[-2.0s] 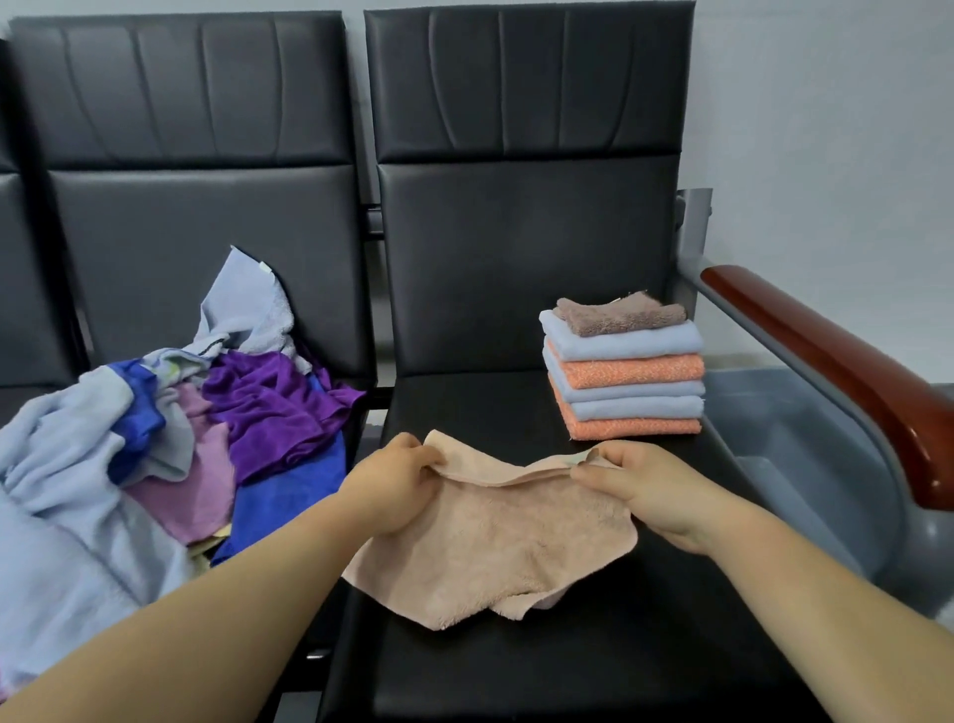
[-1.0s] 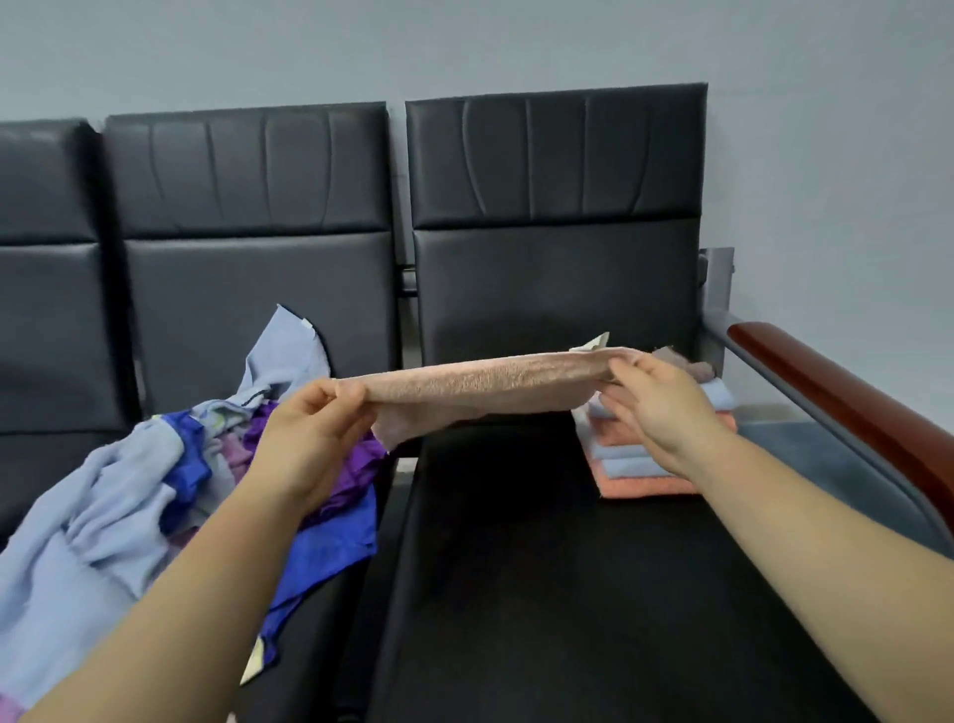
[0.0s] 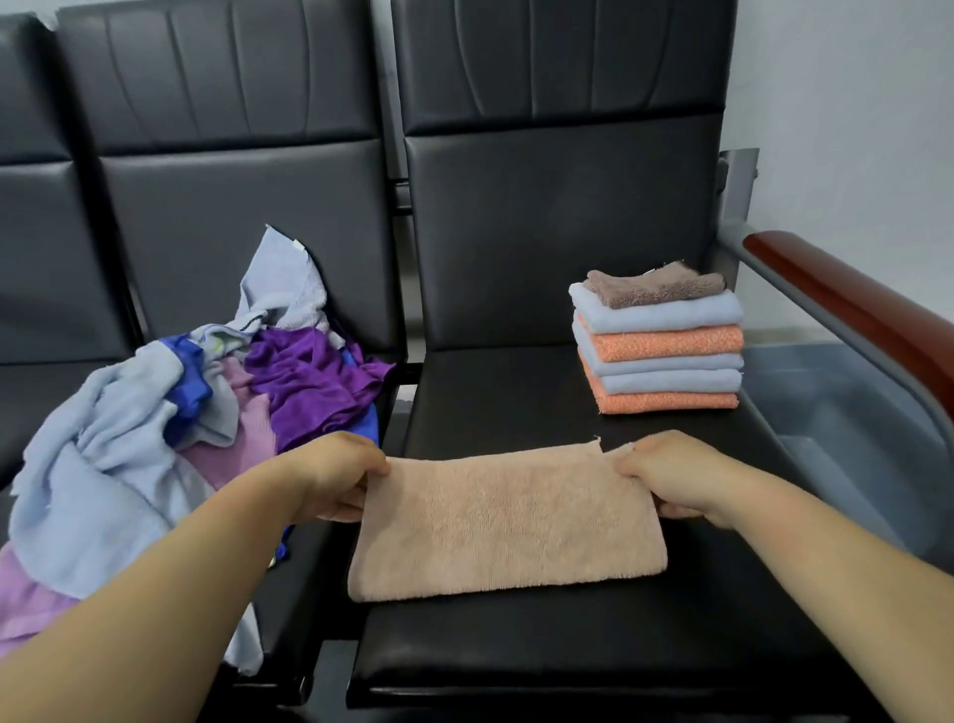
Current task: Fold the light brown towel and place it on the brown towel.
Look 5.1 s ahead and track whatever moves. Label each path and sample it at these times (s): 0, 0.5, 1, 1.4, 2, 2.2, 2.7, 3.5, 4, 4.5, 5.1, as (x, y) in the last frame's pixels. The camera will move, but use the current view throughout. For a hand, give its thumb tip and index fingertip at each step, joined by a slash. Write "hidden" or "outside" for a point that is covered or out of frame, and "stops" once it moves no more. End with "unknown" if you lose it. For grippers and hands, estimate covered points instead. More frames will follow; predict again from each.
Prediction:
light brown towel: (507, 525) (494, 515) (497, 513) (518, 499) (545, 467) (545, 463) (541, 448) (553, 479) (555, 480) (553, 427) (634, 284)
left hand: (383, 470)/(389, 475) (367, 466)/(374, 474) (389, 470)/(370, 457) (506, 490)/(482, 484) (542, 527)/(538, 487) (555, 562)/(566, 526) (512, 484)/(505, 491) (487, 463)/(503, 439) (497, 459)/(490, 444) (504, 409)/(496, 416) (611, 252)/(597, 265)
right hand: (617, 466)/(613, 475) (596, 439)/(606, 463) (578, 436)/(592, 427) (583, 477)/(569, 482) (592, 527)/(584, 524) (595, 524)/(590, 519) (601, 517)/(619, 524) (601, 461)/(609, 449) (592, 445)/(623, 442) (606, 413)/(600, 402) (693, 246)/(697, 256)

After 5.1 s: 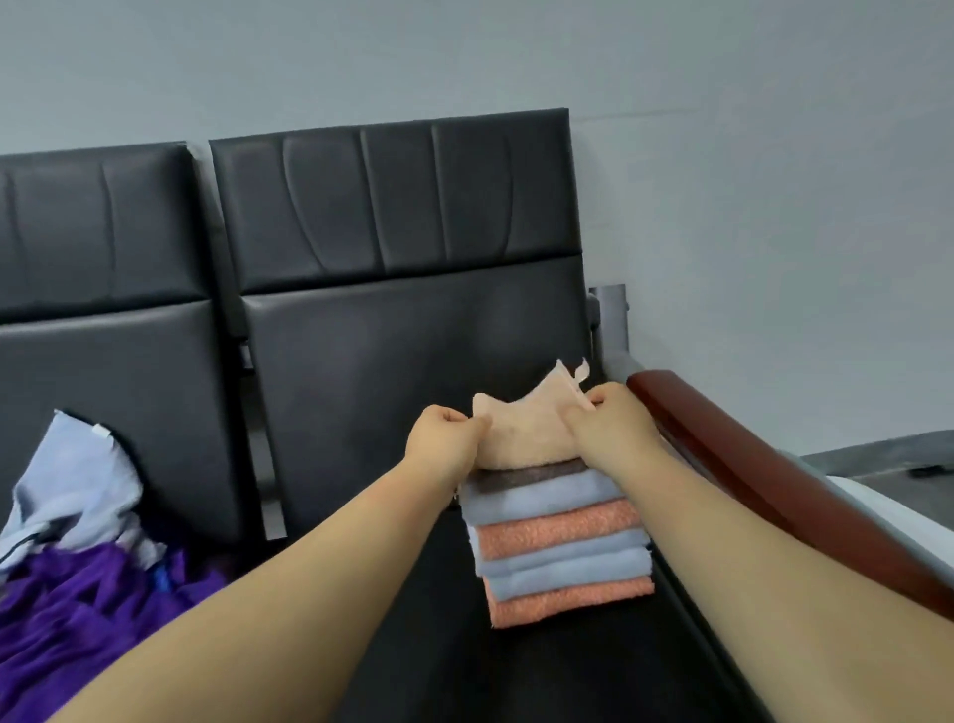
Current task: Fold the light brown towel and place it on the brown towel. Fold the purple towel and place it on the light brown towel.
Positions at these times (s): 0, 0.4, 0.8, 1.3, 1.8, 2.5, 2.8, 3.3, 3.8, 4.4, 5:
light brown towel: (528, 429) (548, 420) stops
purple towel: (82, 626) (82, 626) (82, 626) (74, 624) (89, 588) outside outside outside outside outside (291, 641)
left hand: (481, 418)/(468, 436) (416, 579)/(398, 569) outside/(74, 711) outside (30, 645)/(66, 598) outside/(374, 708) outside (346, 677)/(347, 698) outside (139, 669)/(124, 678) outside
right hand: (571, 406)/(578, 415) (536, 566)/(576, 537) (205, 693)/(244, 657) (66, 686)/(139, 661) (29, 497)/(13, 520) outside/(446, 693) (439, 708)/(430, 683) (435, 709)/(430, 668) (480, 657)/(484, 674) (452, 587)/(456, 573) (466, 619)/(466, 618)

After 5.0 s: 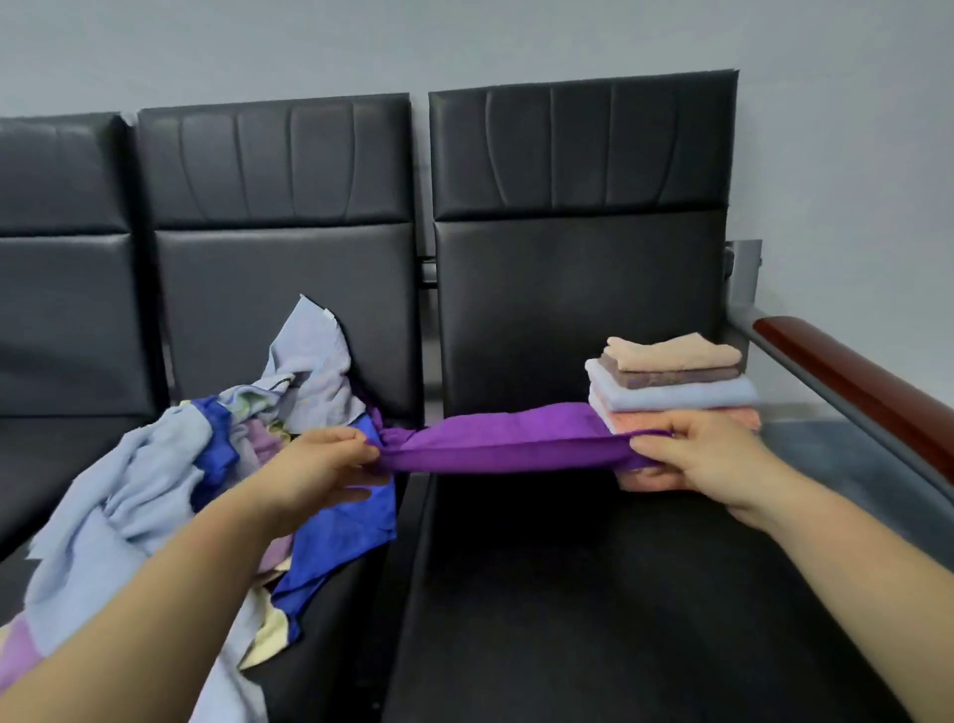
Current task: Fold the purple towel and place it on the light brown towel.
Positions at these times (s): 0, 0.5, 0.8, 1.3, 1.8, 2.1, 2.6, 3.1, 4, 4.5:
purple towel: (510, 441) (523, 545) (532, 586) (557, 632) (558, 592) (557, 587) (555, 577) (551, 573) (549, 565) (552, 440)
left hand: (382, 458)/(375, 459) (388, 542)/(391, 545) (399, 550)/(401, 557) (433, 573)/(437, 588) (425, 530)/(427, 537) (431, 514)/(430, 533) (430, 507)/(427, 526) (433, 519)/(426, 519) (413, 515)/(427, 520) (400, 424)/(412, 416)
right hand: (633, 446)/(630, 447) (630, 549)/(647, 562) (623, 557)/(636, 570) (653, 594)/(669, 615) (662, 533)/(665, 543) (661, 537)/(667, 554) (655, 521)/(663, 528) (646, 523)/(663, 528) (658, 522)/(672, 521) (675, 426)/(690, 431)

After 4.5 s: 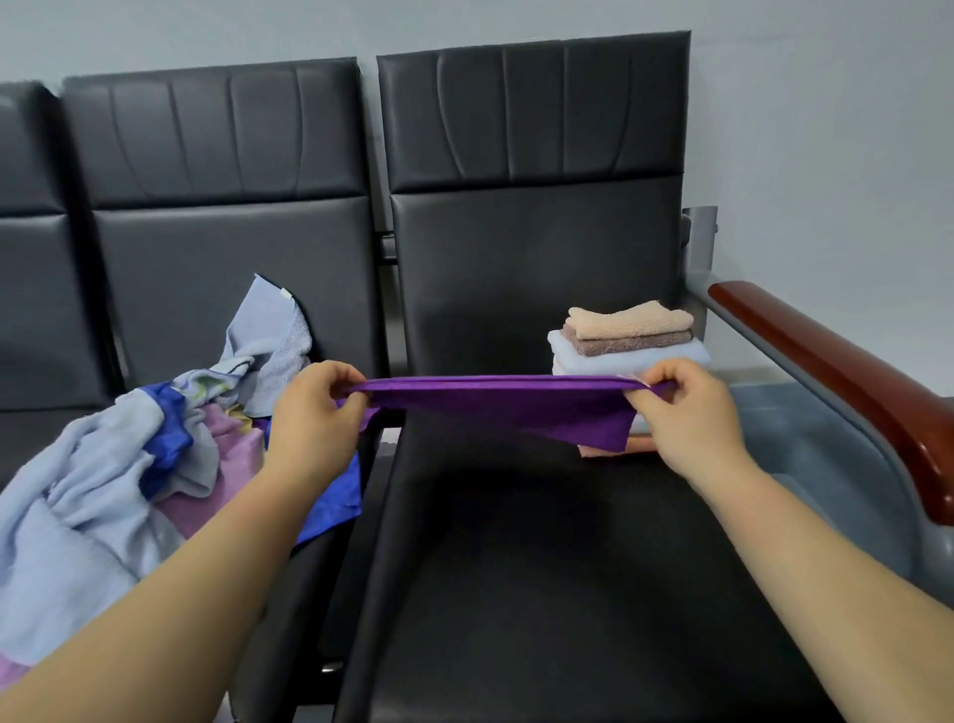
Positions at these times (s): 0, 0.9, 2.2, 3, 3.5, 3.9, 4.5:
purple towel: (507, 405) (504, 523) (513, 535) (525, 500) (521, 487) (513, 504) (511, 527)
left hand: (354, 397)/(366, 389) (403, 516)/(398, 523) (492, 535)/(477, 503) (497, 571)/(497, 517) (471, 568)/(474, 563) (445, 537)/(445, 543) (447, 478)/(441, 461)
right hand: (625, 386)/(638, 390) (585, 531)/(614, 563) (546, 533)/(568, 483) (582, 567)/(567, 556) (544, 593)/(557, 578) (577, 551)/(582, 563) (571, 489)/(571, 502)

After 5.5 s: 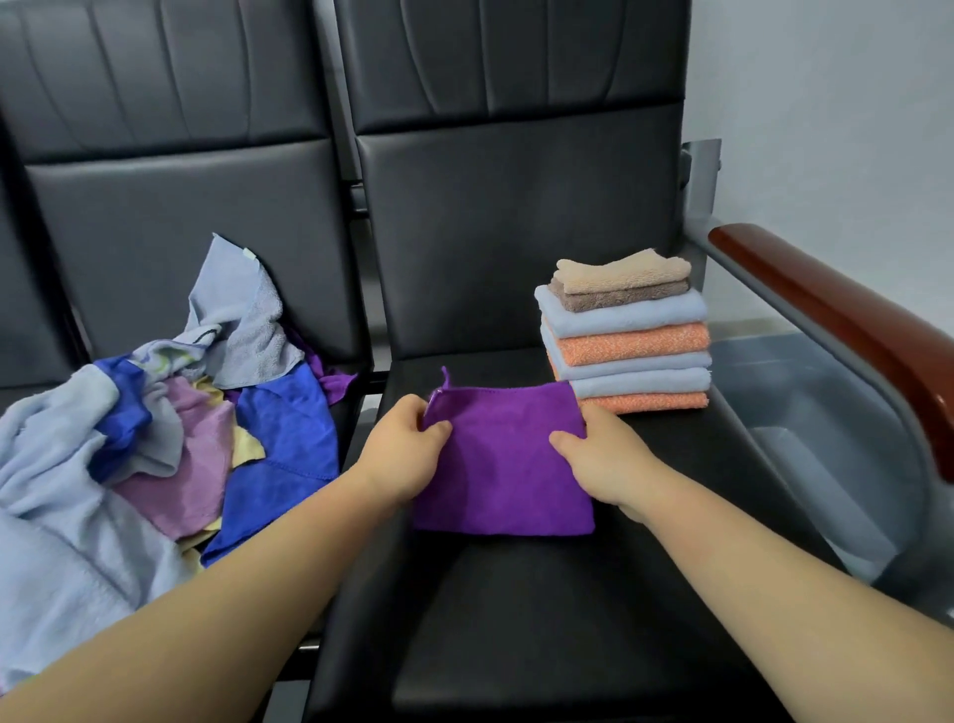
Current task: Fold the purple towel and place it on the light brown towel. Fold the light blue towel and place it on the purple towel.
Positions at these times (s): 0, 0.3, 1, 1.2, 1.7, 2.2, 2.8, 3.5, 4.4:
purple towel: (501, 459) (550, 343) (591, 293) (599, 279) (628, 260) stops
light blue towel: (236, 316) (236, 316) (236, 316) (236, 316) (236, 316) (236, 316) (248, 298) (475, 462) (518, 452)
left hand: (443, 417)/(439, 424) (486, 296)/(485, 302) (558, 249)/(552, 261) (545, 267)/(544, 285) (396, 380)/(383, 383) (172, 353)/(170, 350) (186, 294)/(185, 291) (437, 326)/(425, 324) (438, 349)/(438, 352)
right hand: (552, 422)/(553, 413) (623, 287)/(628, 287) (655, 218)/(669, 246) (670, 246)/(689, 271) (500, 359)/(522, 373) (254, 357)/(266, 355) (243, 271)/(255, 283) (468, 311)/(459, 339) (510, 389)/(509, 369)

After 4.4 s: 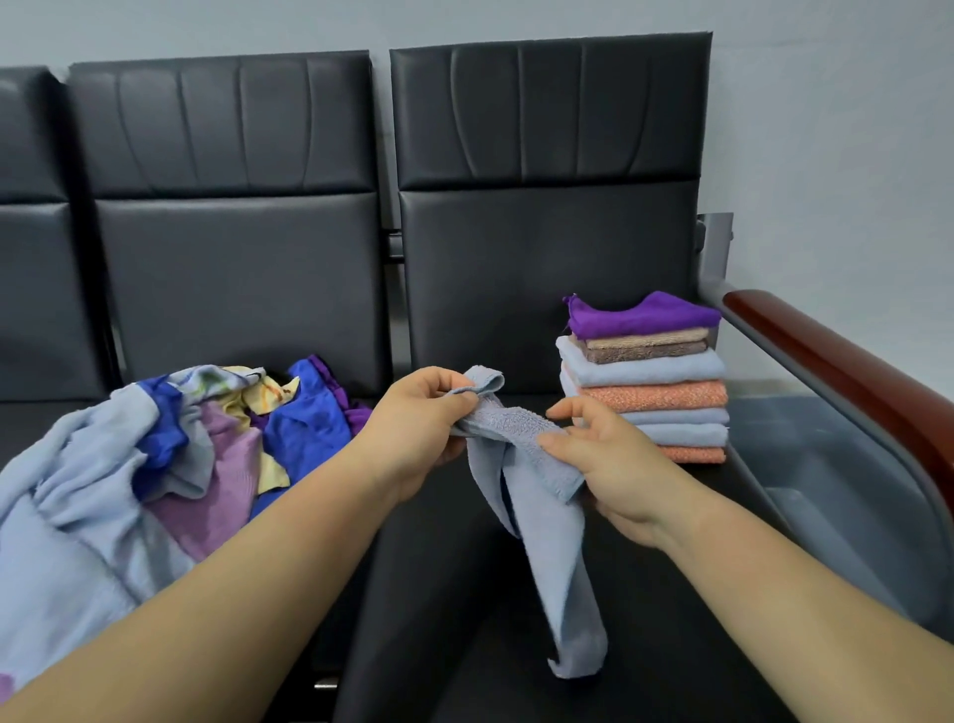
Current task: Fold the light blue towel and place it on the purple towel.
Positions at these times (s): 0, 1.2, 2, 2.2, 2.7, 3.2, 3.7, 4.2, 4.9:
light blue towel: (540, 499) (556, 515) (538, 515) (519, 515) (496, 453) (477, 434) (484, 518) (490, 544) (499, 535)
left hand: (472, 395)/(474, 397) (454, 411)/(460, 411) (400, 446)/(383, 455) (380, 442)/(363, 445) (357, 384)/(365, 382) (356, 450)/(359, 457) (349, 532)/(345, 535) (371, 490)/(372, 498) (383, 479)/(374, 494)
right hand: (538, 436)/(538, 417) (539, 426)/(534, 433) (599, 417)/(595, 428) (598, 440)/(606, 461) (565, 379)/(563, 373) (569, 437)/(568, 440) (598, 516)/(611, 523) (594, 486)/(612, 494) (581, 476)/(596, 495)

